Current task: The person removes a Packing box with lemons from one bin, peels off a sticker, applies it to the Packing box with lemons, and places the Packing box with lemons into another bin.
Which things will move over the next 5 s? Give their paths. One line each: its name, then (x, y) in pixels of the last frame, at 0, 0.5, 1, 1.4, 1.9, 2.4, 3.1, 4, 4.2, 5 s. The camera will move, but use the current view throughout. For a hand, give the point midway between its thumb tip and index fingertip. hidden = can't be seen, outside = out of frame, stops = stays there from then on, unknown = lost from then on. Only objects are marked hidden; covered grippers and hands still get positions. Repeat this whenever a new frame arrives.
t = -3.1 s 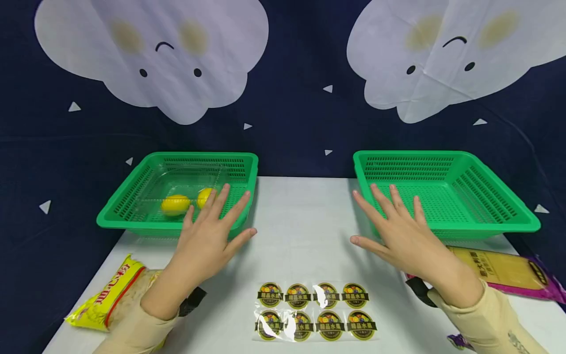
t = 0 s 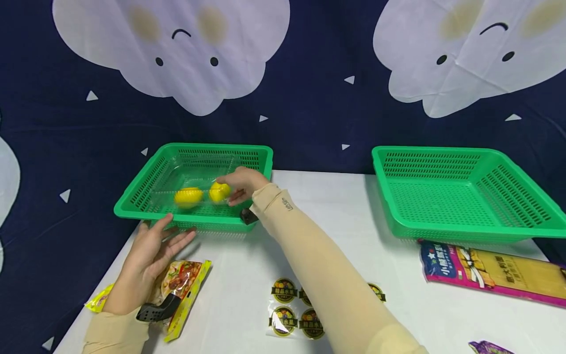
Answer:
clear plastic box with lemons: (195, 185) (195, 180) (196, 174) (196, 173) (205, 167) (221, 157) (272, 154) (323, 177) (322, 186) (313, 200)
right hand: (224, 179) (228, 176) (228, 177) (228, 176) (235, 170) (256, 163) (311, 157) (363, 180) (361, 186) (348, 202)

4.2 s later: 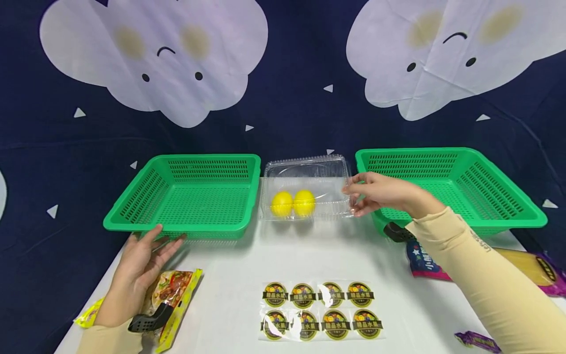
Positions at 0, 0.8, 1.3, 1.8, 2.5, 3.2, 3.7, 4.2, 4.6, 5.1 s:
clear plastic box with lemons: (306, 189) (299, 203) (297, 205) (305, 203) stops
left hand: (151, 222) (151, 221) (152, 220) (151, 220) (148, 222) (148, 221) (145, 233) (188, 250) (233, 271) (255, 284)
right hand: (344, 188) (333, 203) (337, 201) (345, 202) (352, 203) (354, 203) (362, 221) (349, 240) (315, 268) (287, 296)

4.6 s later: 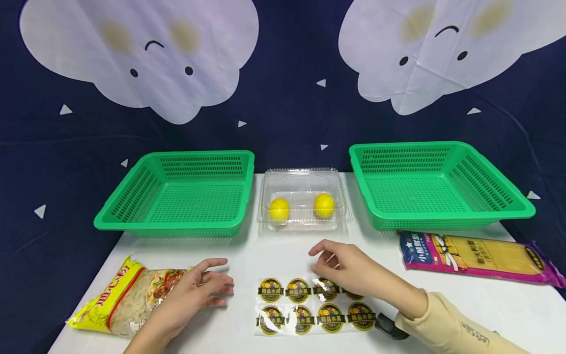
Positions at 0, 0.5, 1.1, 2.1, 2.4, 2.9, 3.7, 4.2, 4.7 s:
round black and gold sticker: (270, 290) (270, 290) (270, 290) (270, 290) (268, 285) (268, 284) (269, 283) (271, 282) (273, 275)
left hand: (228, 269) (251, 281) (262, 291) (259, 296) stops
right hand: (310, 264) (283, 292) (284, 293) (262, 279) (256, 278) (258, 279) (261, 277) (264, 276) (273, 267)

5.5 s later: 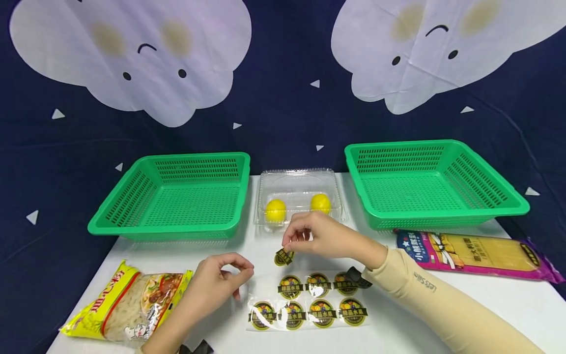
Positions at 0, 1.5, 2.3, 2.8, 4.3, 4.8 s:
round black and gold sticker: (284, 257) (284, 225) (290, 208) (295, 186) stops
left hand: (254, 273) (278, 224) (280, 207) (284, 190) stops
right hand: (287, 251) (296, 224) (302, 219) (310, 192) stops

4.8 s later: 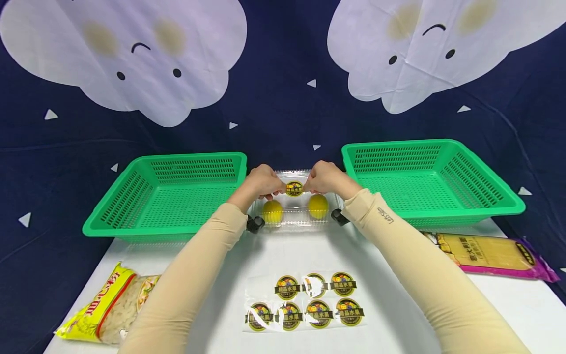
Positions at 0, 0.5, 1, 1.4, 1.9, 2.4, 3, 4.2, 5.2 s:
left hand: (282, 193) (282, 193) (284, 193) (286, 191) (285, 194) (283, 198) (272, 189) (276, 217) (264, 217)
right hand: (308, 192) (308, 192) (309, 192) (304, 189) (305, 193) (306, 201) (306, 200) (451, 207) (457, 221)

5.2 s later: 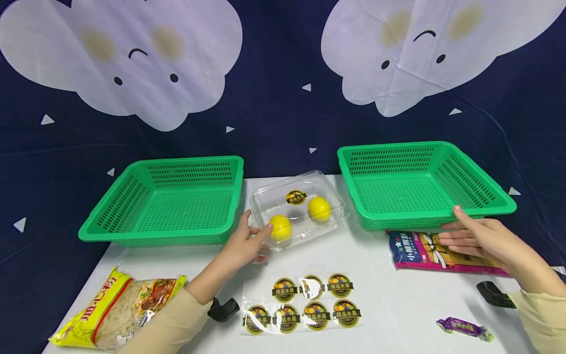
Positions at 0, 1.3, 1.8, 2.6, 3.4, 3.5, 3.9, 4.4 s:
clear plastic box with lemons: (297, 209) (296, 209) (297, 209) (297, 200) (316, 171) (321, 164) (350, 146) (388, 149)
round black and gold sticker: (295, 198) (295, 197) (296, 196) (295, 187) (313, 158) (319, 151) (346, 133) (385, 136)
left hand: (261, 219) (267, 229) (265, 227) (260, 217) (274, 183) (279, 176) (306, 156) (347, 157)

